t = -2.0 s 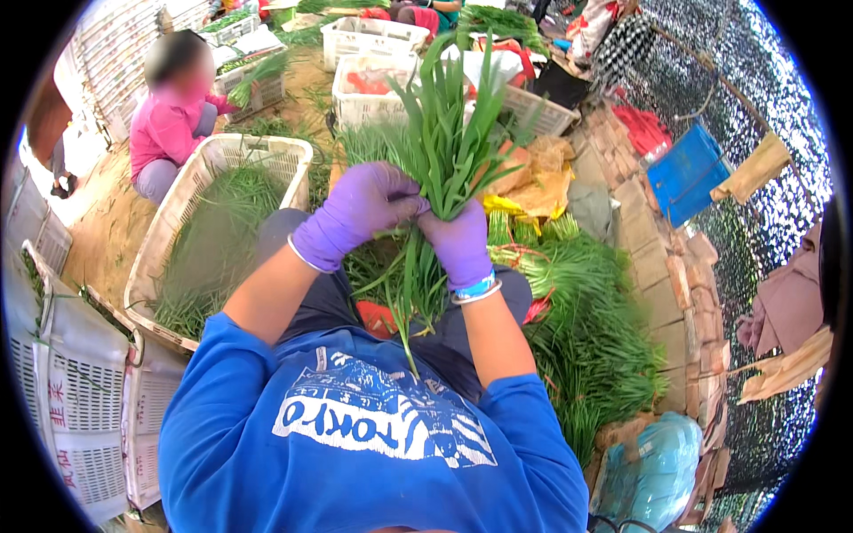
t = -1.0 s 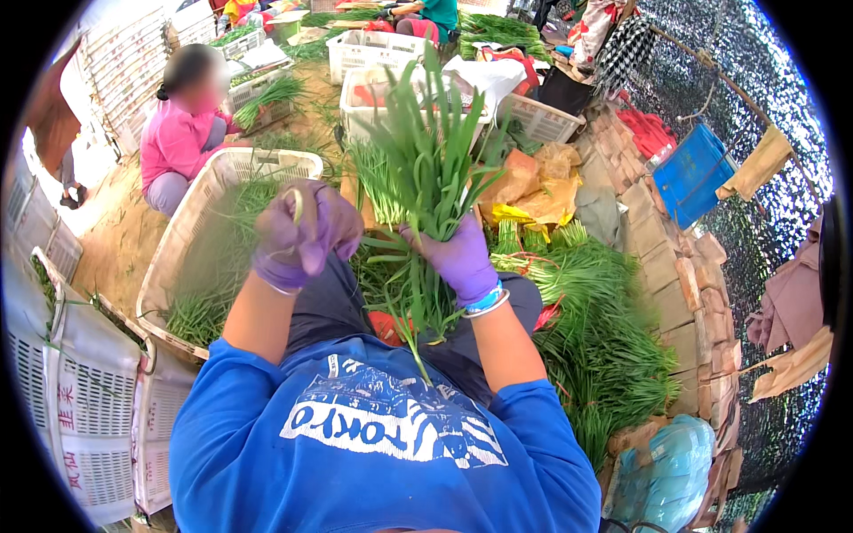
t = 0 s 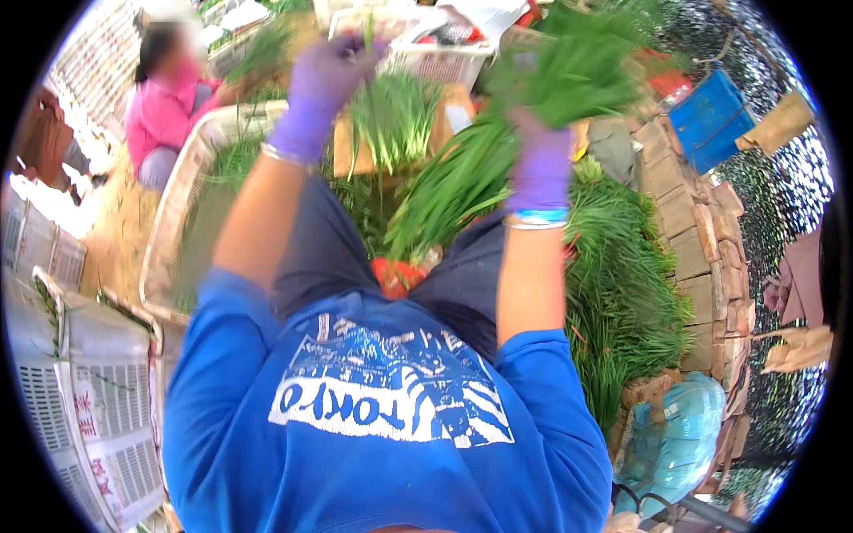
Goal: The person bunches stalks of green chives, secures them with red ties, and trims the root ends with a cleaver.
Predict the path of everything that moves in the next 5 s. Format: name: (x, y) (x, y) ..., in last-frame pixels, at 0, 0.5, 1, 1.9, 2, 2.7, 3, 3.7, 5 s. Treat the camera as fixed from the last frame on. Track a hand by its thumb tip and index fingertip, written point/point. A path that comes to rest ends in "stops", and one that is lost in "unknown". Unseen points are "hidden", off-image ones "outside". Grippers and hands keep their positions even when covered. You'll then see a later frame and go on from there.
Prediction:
leafy bunch of green chives: (507, 140) (503, 275) (493, 277) (499, 284) (497, 283) (498, 285) (494, 280) (488, 277) (494, 283)
left hand: (384, 54)/(372, 58) (379, 114)/(396, 105) (373, 145)/(394, 123) (361, 172)/(352, 177) (359, 171)/(349, 175) (375, 143)/(362, 148) (374, 143)/(362, 143) (426, 233)/(431, 244) (351, 195)/(364, 213)
right hand: (519, 103)/(531, 91) (569, 264)/(569, 248) (559, 251)/(563, 237) (563, 253)/(567, 242) (563, 253)/(566, 241) (561, 252)/(566, 242) (559, 252)/(561, 240) (572, 265)/(569, 259) (573, 282)/(576, 262)

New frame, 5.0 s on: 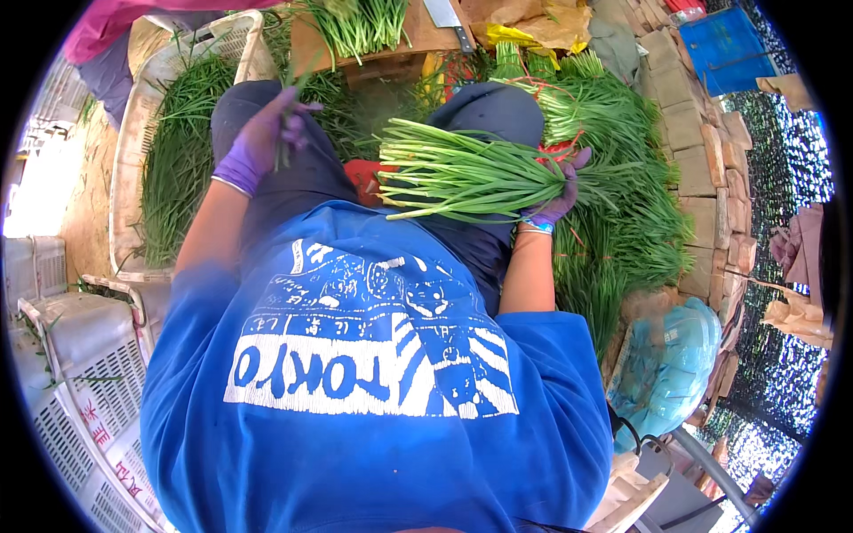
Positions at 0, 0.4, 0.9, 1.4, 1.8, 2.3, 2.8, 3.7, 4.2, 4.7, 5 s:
leafy bunch of green chives: (486, 180) (492, 183) (503, 173) (485, 10) (99, 212) (191, 191) (191, 173) (178, 220) (182, 195) (191, 154) (191, 154)
red tie: hidden hidden hidden hidden hidden hidden hidden (518, 190) (515, 177) (411, 152) (323, 114)
left hand: (306, 95)/(325, 112) (424, 183)/(439, 160) (343, 140)/(385, 109) (497, 111)/(483, 2) (158, 107)/(167, 68) (185, 179)/(196, 174) (182, 185)/(198, 199) (160, 159)/(161, 161) (377, 101)/(386, 108) (380, 162)/(384, 156) (272, 104)/(267, 106)
right hand: (579, 183)/(583, 161) (580, 189)/(600, 161) (589, 184)/(603, 164) outside outside (583, 70)/(573, 56) (632, 282)/(624, 278) (516, 195)/(510, 194) (500, 204)/(490, 200) (420, 127)/(397, 131) (375, 120)/(364, 132)

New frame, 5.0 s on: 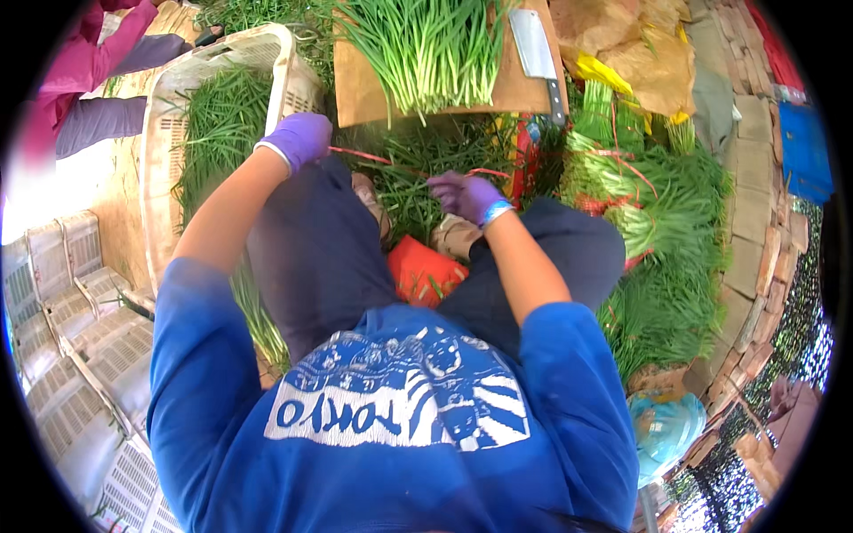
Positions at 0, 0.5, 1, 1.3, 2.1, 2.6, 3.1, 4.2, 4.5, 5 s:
red tie: (386, 163) (443, 136) (454, 122) (457, 118) hidden hidden hidden (462, 135) (457, 132) (443, 144)
left hand: (325, 147)/(319, 145) (358, 87)/(349, 87) (366, 79)/(362, 84) (360, 77)/(358, 81) (375, 75)/(370, 74) (363, 88)/(357, 85) (403, 31)/(383, 45) (378, 117)/(374, 105) (373, 122)/(368, 111) (360, 117)/(350, 116)
right hand: (445, 174)/(430, 185) (471, 130)/(461, 142) (528, 138)/(515, 150) (453, 117)/(472, 111) (513, 93)/(512, 96) (501, 100)/(506, 98) (467, 27)/(475, 49) (477, 189)/(477, 191) (497, 119)/(491, 124) (462, 147)/(450, 156)

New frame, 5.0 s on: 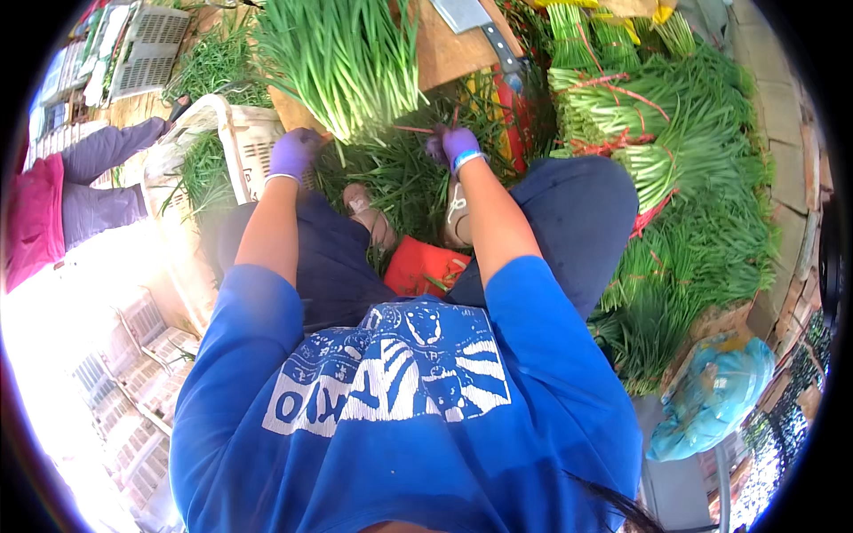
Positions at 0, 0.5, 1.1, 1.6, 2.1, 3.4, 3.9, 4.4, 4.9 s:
large bunch of green chives: (340, 64) (340, 64) (340, 64) (328, 39) (348, 49) (367, 58) (356, 66) (364, 51) (351, 54)
red tie: (413, 129) (414, 55) (398, 13) (432, 36) (432, 36) (425, 12) (431, 28) (428, 34) (425, 16)
left hand: (320, 140)/(314, 141) (309, 123)/(304, 114) (309, 117)/(311, 116) (348, 45)/(279, 39) (372, 49)/(310, 30) (329, 109)/(331, 109) (316, 108)/(315, 111) (389, 73)/(309, 55) (294, 111)/(274, 117)
right hand: (435, 124)/(428, 137) (425, 74)/(428, 83) (416, 29)/(420, 24) (352, 27)/(363, 29) (468, 127)/(456, 129) (438, 21)/(431, 16) (373, 76)/(383, 50) (421, 115)/(420, 114) (446, 34)/(453, 33)

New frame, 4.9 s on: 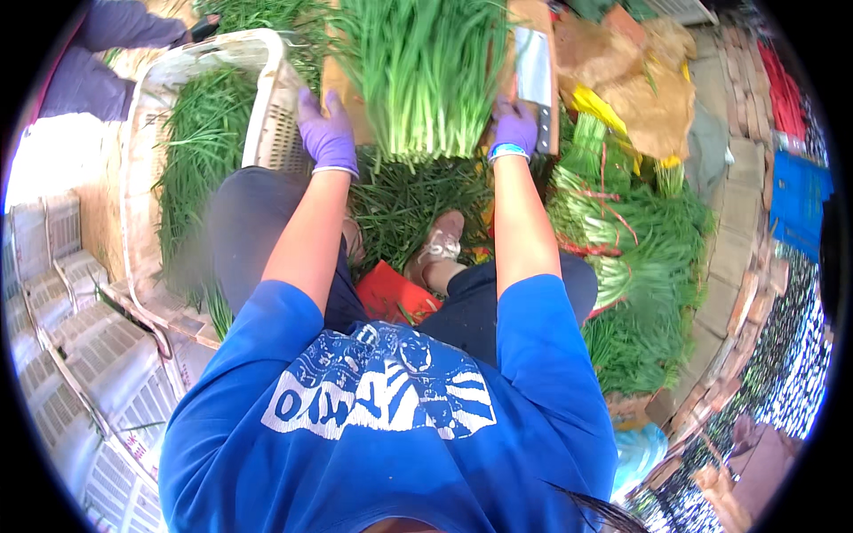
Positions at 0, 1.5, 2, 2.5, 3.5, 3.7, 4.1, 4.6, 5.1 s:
large bunch of green chives: (424, 73) (414, 53) (414, 54) (429, 68) (405, 63) (427, 55) (417, 32) stops
red tie: (507, 83) (366, 90) (377, 90) (497, 113) (502, 120) stops
small handful of green chives: hidden hidden hidden hidden (482, 86) (551, 87) (693, 232) (639, 235) (714, 260)
left hand: (343, 93)/(317, 86) (384, 93)/(383, 91) (386, 92)/(386, 88) (422, 81)/(363, 70) (435, 104)/(360, 60) (448, 108)/(365, 55) (425, 93)/(360, 49) (419, 98)/(351, 47) (415, 94)/(358, 47)
right hand: (506, 103)/(508, 103) (381, 90)/(385, 93) (394, 91)/(394, 91) (519, 95)/(509, 98) (466, 133)/(465, 132) (550, 133)/(545, 133) (684, 279)/(686, 274) (644, 304)/(650, 297) (682, 296)/(691, 295)

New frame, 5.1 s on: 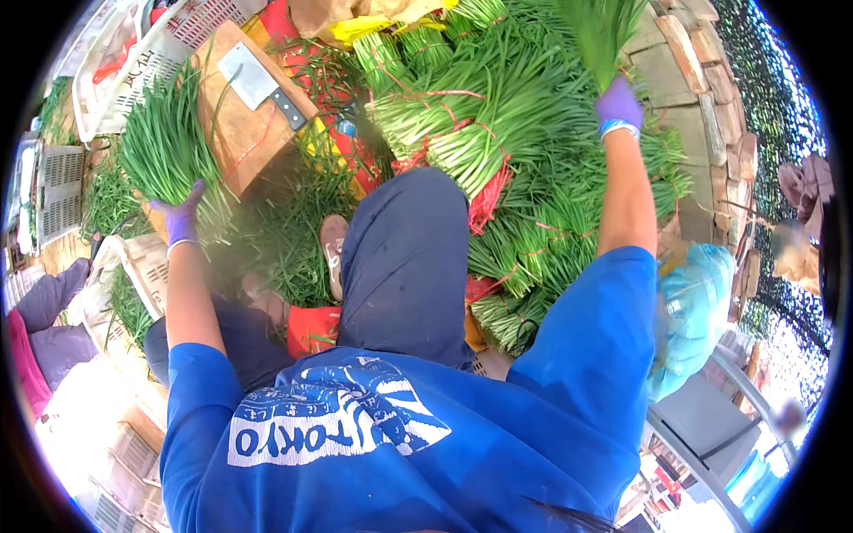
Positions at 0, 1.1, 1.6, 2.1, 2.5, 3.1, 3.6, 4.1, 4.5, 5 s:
large bunch of green chives: (171, 144) (186, 175) (184, 174) (184, 173) (186, 175) (211, 151) (178, 163) (177, 155) stops
red tie: (253, 147) (245, 158) (247, 156) (247, 156) (252, 155) (245, 152) (176, 218) (183, 211) stops
small handful of green chives: (602, 33) (528, 71) stops
left hand: (205, 183)/(154, 193) (217, 182)/(163, 203) (217, 180)/(162, 202) (219, 177)/(165, 198) (215, 180)/(163, 207) (206, 206)/(198, 196) (200, 194)/(199, 190) (205, 188)/(204, 187) stops
right hand: (602, 95)/(614, 87) (250, 168)/(255, 150) (299, 131)/(306, 130) (268, 191)/(274, 190) (282, 144)/(295, 132) (277, 109)/(277, 110) (185, 213)/(191, 204) (194, 200)/(201, 193) stops

